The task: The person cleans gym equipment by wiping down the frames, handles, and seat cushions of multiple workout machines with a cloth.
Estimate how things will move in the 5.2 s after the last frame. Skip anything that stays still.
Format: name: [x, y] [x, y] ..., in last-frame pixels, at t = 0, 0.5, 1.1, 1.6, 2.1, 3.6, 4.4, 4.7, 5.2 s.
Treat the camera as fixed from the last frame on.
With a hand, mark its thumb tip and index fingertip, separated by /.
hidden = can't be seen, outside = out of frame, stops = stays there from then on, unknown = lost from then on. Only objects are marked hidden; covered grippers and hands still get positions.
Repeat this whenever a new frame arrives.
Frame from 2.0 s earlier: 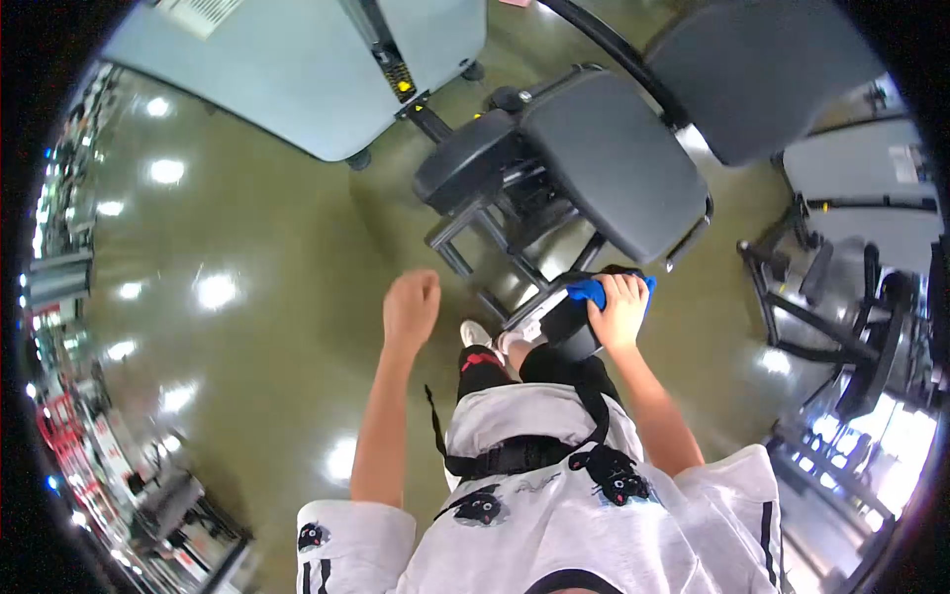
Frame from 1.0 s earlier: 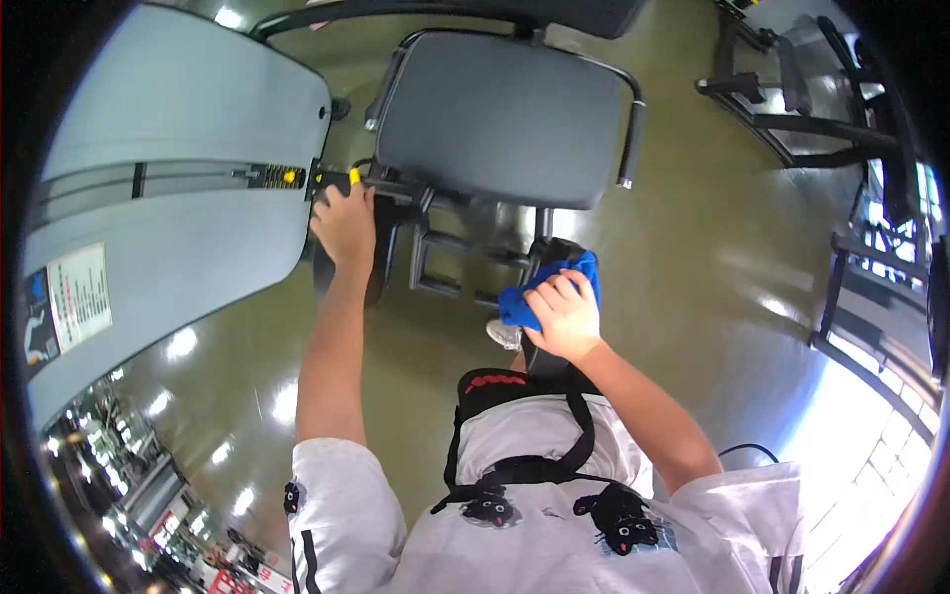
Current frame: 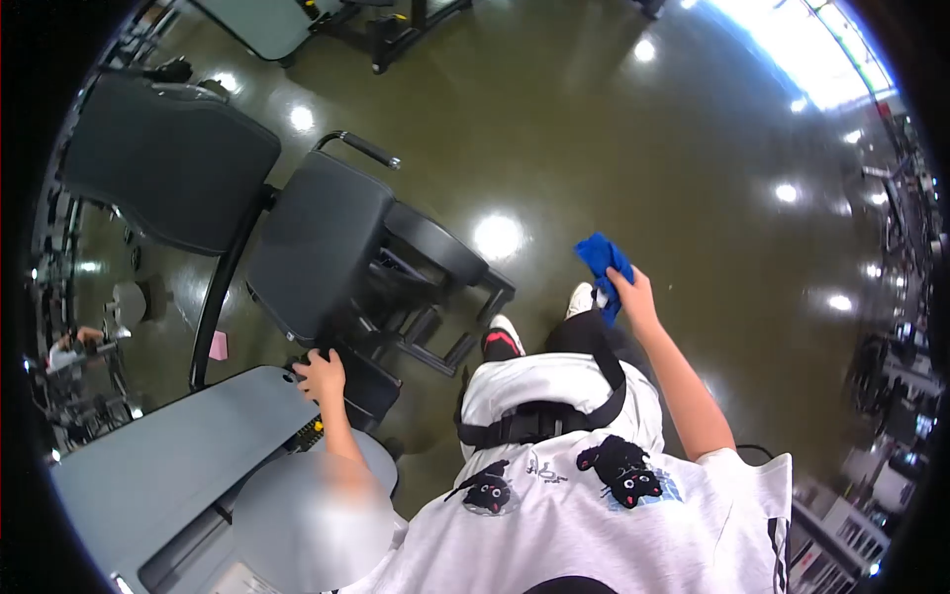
blue cleaning cloth: [604, 267] [632, 304] [631, 299] [626, 293] [611, 302] [434, 455] [389, 369] [391, 351] [397, 366]
left hand: [332, 352]/[311, 348] [433, 217]/[426, 209] [406, 283]/[400, 282] [372, 404]/[376, 397] outside/[480, 586] [333, 521]/[320, 508] [395, 410]/[392, 402] [412, 377]/[410, 368] [399, 370]/[393, 349]
right hand: [608, 273]/[605, 273] [644, 297]/[638, 292] [639, 293]/[632, 289] [632, 288]/[621, 281] [611, 296]/[599, 294] [447, 457]/[441, 443] [389, 370]/[393, 359] [394, 351]/[392, 343] [400, 359]/[394, 349]

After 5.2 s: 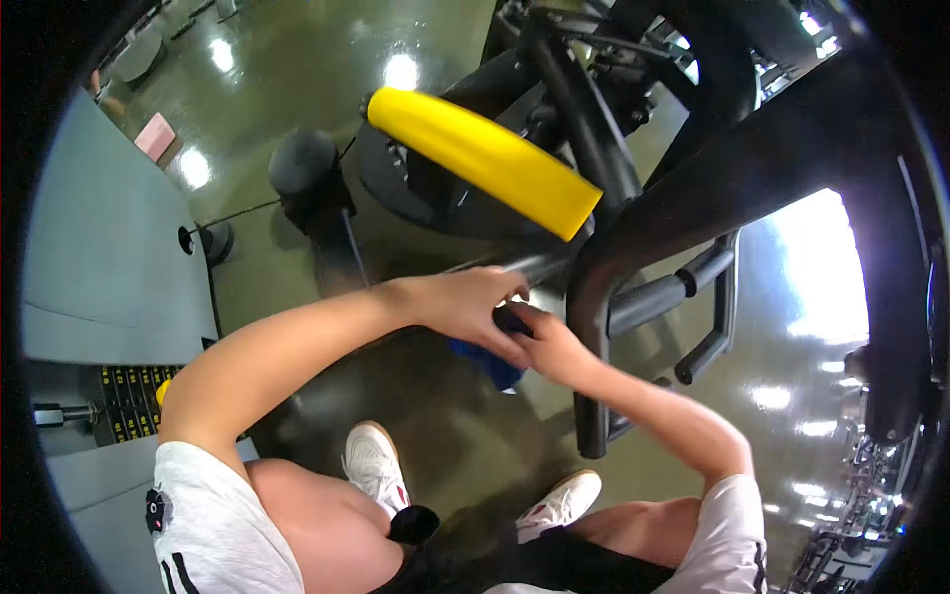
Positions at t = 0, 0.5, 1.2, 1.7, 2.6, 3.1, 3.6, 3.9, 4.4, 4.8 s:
blue cleaning cloth: [493, 353] [489, 275] [558, 162] [549, 147] [552, 159] [546, 162] [513, 267] [520, 263] [531, 258] [486, 241]
left hand: [519, 363]/[524, 300] [510, 247]/[493, 251] [557, 232]/[550, 177] [553, 196]/[532, 145] [559, 203]/[536, 156] [554, 199]/[529, 147] [501, 280]/[522, 225] [557, 255]/[564, 208] [531, 251]/[537, 207] [481, 247]/[479, 214]
right hand: [509, 341]/[501, 309] [560, 326]/[549, 287] [557, 353]/[548, 339] [590, 311]/[585, 307] [596, 315]/[590, 303] [584, 320]/[583, 314] [573, 335]/[573, 328] [545, 338]/[545, 332] [547, 345]/[549, 338] [551, 350]/[552, 344]

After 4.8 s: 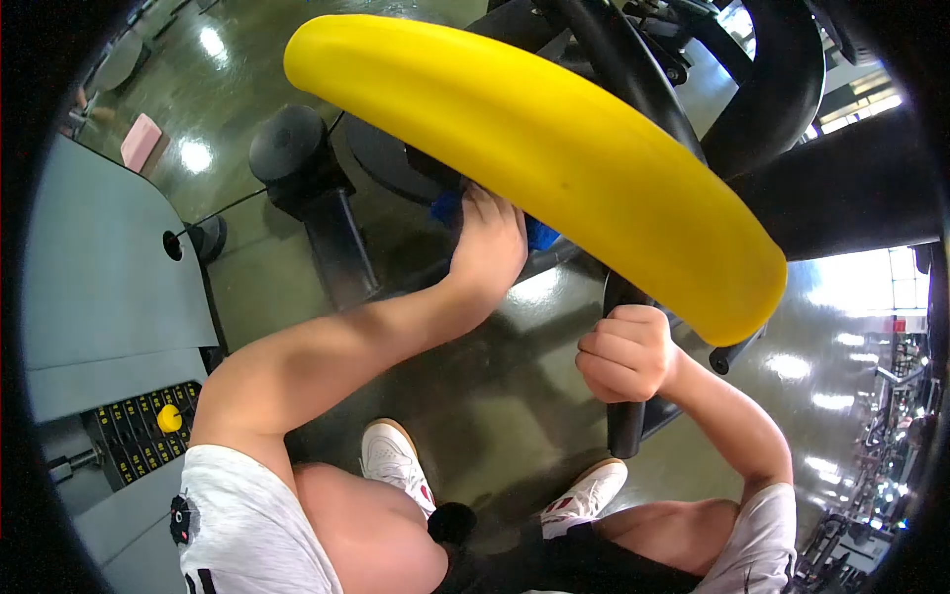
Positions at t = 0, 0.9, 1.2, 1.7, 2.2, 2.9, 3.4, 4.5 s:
blue cleaning cloth: [505, 220] [551, 235] [531, 235] [520, 217] [513, 221] [546, 225] [564, 314] [499, 236]
left hand: [498, 228]/[494, 188] [544, 218]/[553, 178] [509, 219]/[510, 164] [524, 216]/[519, 188] [507, 247]/[496, 187] [534, 216]/[548, 183] [540, 326]/[536, 317] [450, 281]/[447, 251]
right hand: [586, 360]/[589, 356] [584, 360]/[587, 353] [586, 362]/[591, 355] [587, 369]/[588, 360] [588, 380]/[590, 373] [580, 382]/[583, 373] [580, 396]/[581, 389] [506, 215]/[534, 198]

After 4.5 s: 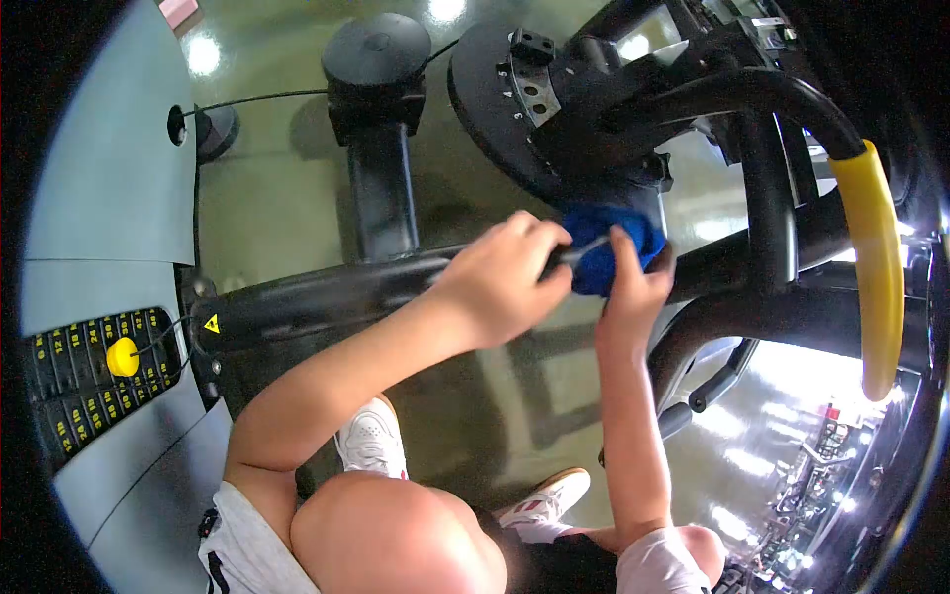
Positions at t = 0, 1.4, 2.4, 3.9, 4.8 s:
blue cleaning cloth: [609, 247] [604, 197] [643, 231] [565, 286] [466, 80]
left hand: [555, 276]/[554, 243] [493, 176]/[512, 190] [503, 191]/[521, 207] [546, 275]/[529, 250] [470, 104]/[476, 77]
right hand: [619, 229]/[637, 221] [572, 228]/[573, 205] [651, 234]/[658, 205] [582, 277]/[584, 267] [537, 284]/[518, 268]

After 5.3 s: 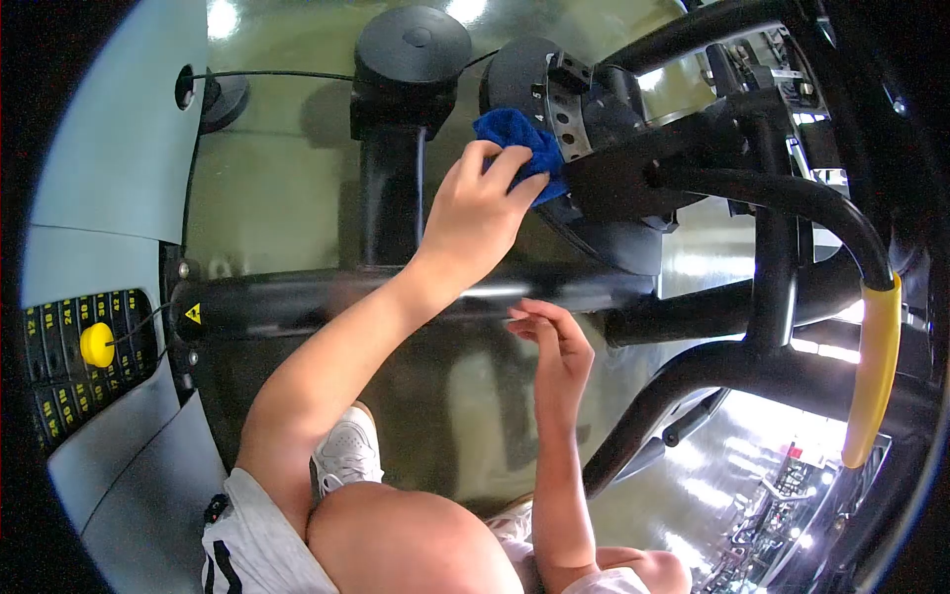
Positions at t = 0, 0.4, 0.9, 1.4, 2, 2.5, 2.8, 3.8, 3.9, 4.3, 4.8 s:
blue cleaning cloth: [521, 148] [550, 229] [496, 175] [522, 188] [557, 285] [620, 284] [620, 239] [605, 294] [603, 301] [593, 332] [683, 183]
left hand: [517, 202]/[542, 179] [562, 288]/[576, 258] [506, 189]/[495, 166] [552, 233]/[555, 216] [554, 301]/[563, 279] [549, 277]/[557, 270] [537, 280]/[544, 288] [522, 281]/[531, 293] [517, 282]/[526, 294] [523, 287]/[530, 298] [514, 287]/[523, 298]
right hand: [543, 316]/[524, 303] [548, 324]/[530, 321] [584, 328]/[573, 325] [572, 329]/[559, 326] [586, 335]/[579, 325] [622, 288]/[647, 278] [638, 227]/[649, 220] [661, 188]/[669, 182] [656, 188]/[677, 176] [637, 296]/[655, 262] [649, 203]/[674, 184]

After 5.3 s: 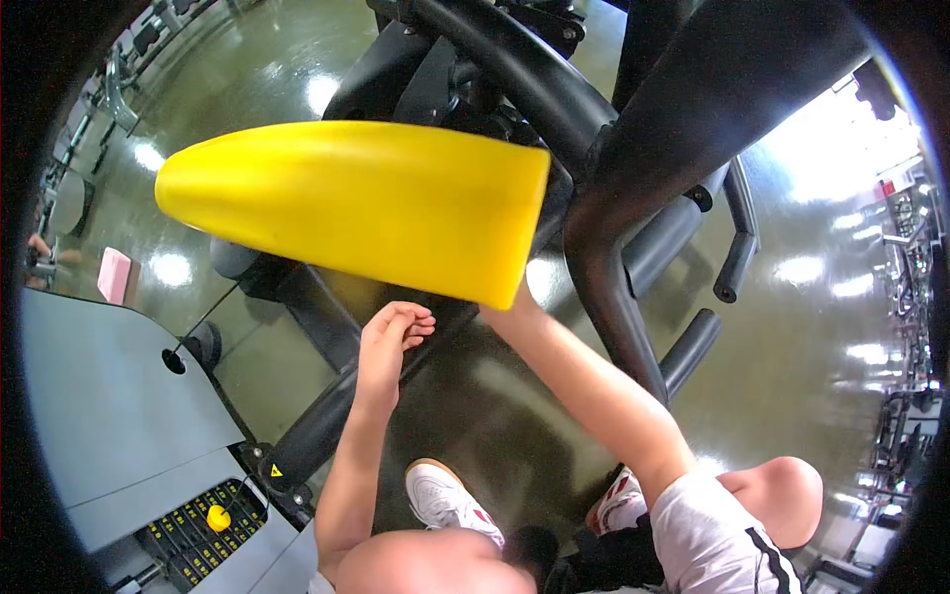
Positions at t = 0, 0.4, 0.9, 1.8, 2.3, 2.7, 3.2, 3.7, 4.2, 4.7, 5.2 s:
blue cleaning cloth: [448, 122] [447, 132] [473, 124] [422, 142] [388, 125] [453, 277] [405, 325] [541, 217] [495, 304] [496, 327] [461, 325]
left hand: [408, 311]/[424, 313] [410, 317]/[425, 318] [413, 315]/[428, 318] [410, 316]/[427, 317] [415, 314]/[432, 315] [384, 311]/[391, 309] [375, 302]/[380, 300] [392, 309]/[389, 303] [400, 308]/[396, 300] [391, 301]/[394, 295] [420, 312]/[417, 308]
right hand: [457, 230]/[445, 200] [444, 180]/[441, 133] [460, 148]/[466, 116] [451, 215]/[427, 166] [390, 212]/[372, 165] [466, 317]/[439, 296] [420, 358]/[392, 339] [535, 241]/[532, 209] [491, 325]/[489, 301] [520, 301]/[489, 298] [497, 297]/[463, 296]

